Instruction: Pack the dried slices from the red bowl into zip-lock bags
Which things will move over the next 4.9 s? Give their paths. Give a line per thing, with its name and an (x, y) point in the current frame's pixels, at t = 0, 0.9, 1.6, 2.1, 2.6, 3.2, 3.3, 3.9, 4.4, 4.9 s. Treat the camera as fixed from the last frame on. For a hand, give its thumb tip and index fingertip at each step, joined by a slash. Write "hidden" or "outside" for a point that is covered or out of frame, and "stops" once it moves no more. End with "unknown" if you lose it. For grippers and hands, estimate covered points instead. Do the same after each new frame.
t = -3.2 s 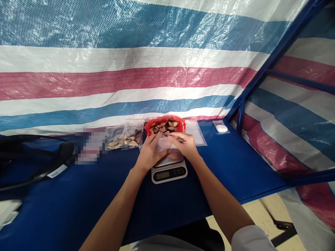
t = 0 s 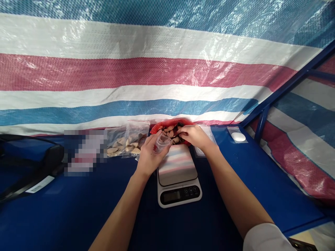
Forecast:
dried slice: hidden (171, 142) (165, 144) (163, 144) stops
right hand: (182, 134)/(176, 134) (170, 136)/(164, 135) (165, 143)/(160, 143) (169, 140)/(164, 137) (181, 135)/(175, 134) (175, 139)/(170, 136) (175, 140)/(170, 137) (175, 138)/(171, 140) (174, 138)/(171, 138) (176, 136)/(171, 136)

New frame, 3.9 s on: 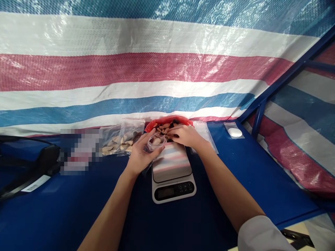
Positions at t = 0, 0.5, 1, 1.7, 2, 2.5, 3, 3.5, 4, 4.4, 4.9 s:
dried slice: hidden (167, 135) (166, 133) (161, 139) (157, 144) (157, 144) (156, 141) (157, 139) (158, 140) (157, 139) hidden
dried slice: hidden hidden hidden hidden hidden hidden hidden hidden hidden (171, 134) (161, 135)
right hand: (171, 136)/(167, 138) (169, 136)/(166, 136) (171, 133)/(166, 133) (165, 138)/(160, 138) (162, 140)/(162, 148) (162, 143)/(162, 149) (175, 132)/(169, 131) (172, 135)/(168, 133) (170, 136)/(169, 136) (171, 134)/(167, 134) (165, 136)/(163, 134)

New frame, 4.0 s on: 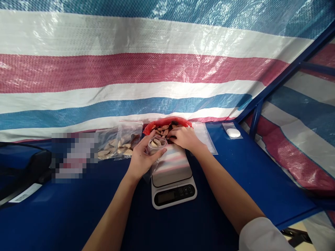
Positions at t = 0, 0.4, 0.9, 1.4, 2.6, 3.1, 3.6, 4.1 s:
clear zip-lock bag: (155, 149) (155, 148) (156, 149) (156, 152) (157, 159) (156, 165) (153, 158) (172, 158)
dried slice: hidden (170, 136) (160, 138) (157, 144) hidden hidden hidden hidden
left hand: (166, 149)/(157, 131) (165, 149)/(156, 131) (166, 150)/(157, 131) (167, 151)/(158, 130) (164, 150)/(157, 129) (158, 146)/(160, 148) (151, 140)/(153, 138) (162, 158)/(163, 143)
right hand: (169, 138)/(167, 138) (170, 136)/(166, 136) (165, 138)/(162, 136) (162, 143)/(158, 150) (161, 145)/(156, 147) (159, 147)/(153, 148) (161, 148)/(157, 149) (186, 148)/(183, 144)

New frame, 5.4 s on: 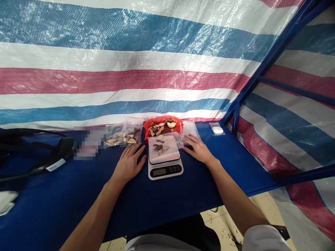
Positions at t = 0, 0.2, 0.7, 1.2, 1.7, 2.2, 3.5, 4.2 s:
left hand: (145, 155)/(145, 147) (146, 157)/(146, 147) (146, 157)/(146, 147) (147, 157)/(146, 147) (144, 152)/(146, 146) (155, 147)/(157, 139) (170, 134)/(170, 136) (158, 126)/(159, 132)
right hand: (184, 147)/(181, 140) (184, 149)/(180, 142) (184, 149)/(180, 141) (184, 149)/(181, 141) (185, 147)/(181, 139) (180, 141)/(179, 136) (174, 135)/(172, 132) (170, 129)/(169, 128)

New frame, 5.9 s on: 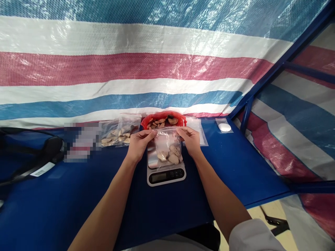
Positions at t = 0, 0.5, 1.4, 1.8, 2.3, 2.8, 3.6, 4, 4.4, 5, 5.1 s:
left hand: (157, 132)/(157, 136) (157, 133)/(155, 135) (157, 134)/(155, 137) (159, 135)/(157, 137) (161, 136)/(158, 137) (163, 138)/(161, 137) stops
right hand: (177, 129)/(176, 130) (174, 131)/(174, 132) (175, 132)/(174, 134) (172, 133)/(172, 133) (171, 134)/(171, 134) (170, 136)/(169, 136) (171, 135)/(168, 137) (171, 135)/(170, 140) (172, 134)/(171, 138) (168, 137)/(168, 138) (169, 136)/(168, 137)

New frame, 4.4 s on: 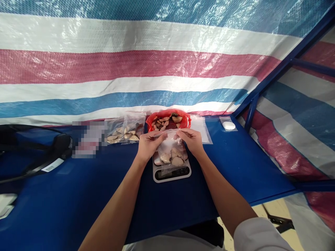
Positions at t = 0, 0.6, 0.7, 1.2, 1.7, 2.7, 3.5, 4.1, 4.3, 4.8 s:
clear zip-lock bag: (171, 149) (171, 150) (171, 150) (171, 150) (172, 151) (172, 152) (171, 148) (162, 142) (145, 138) (104, 126)
left hand: (169, 135)/(168, 133) (169, 135)/(167, 134) (170, 135)/(167, 134) (169, 134)/(168, 134) (169, 135)/(168, 135) (168, 133)/(167, 134) (163, 133)/(164, 135) (148, 126)/(151, 125) (129, 127)/(133, 127) (103, 132)/(106, 125)
right hand: (177, 132)/(176, 135) (174, 134)/(173, 135) (174, 134)/(173, 135) (174, 135)/(173, 136) (174, 135)/(173, 135) (176, 133)/(175, 135) (178, 130)/(176, 131) (166, 135)/(167, 133) (150, 130)/(151, 128) (102, 120)/(106, 120)

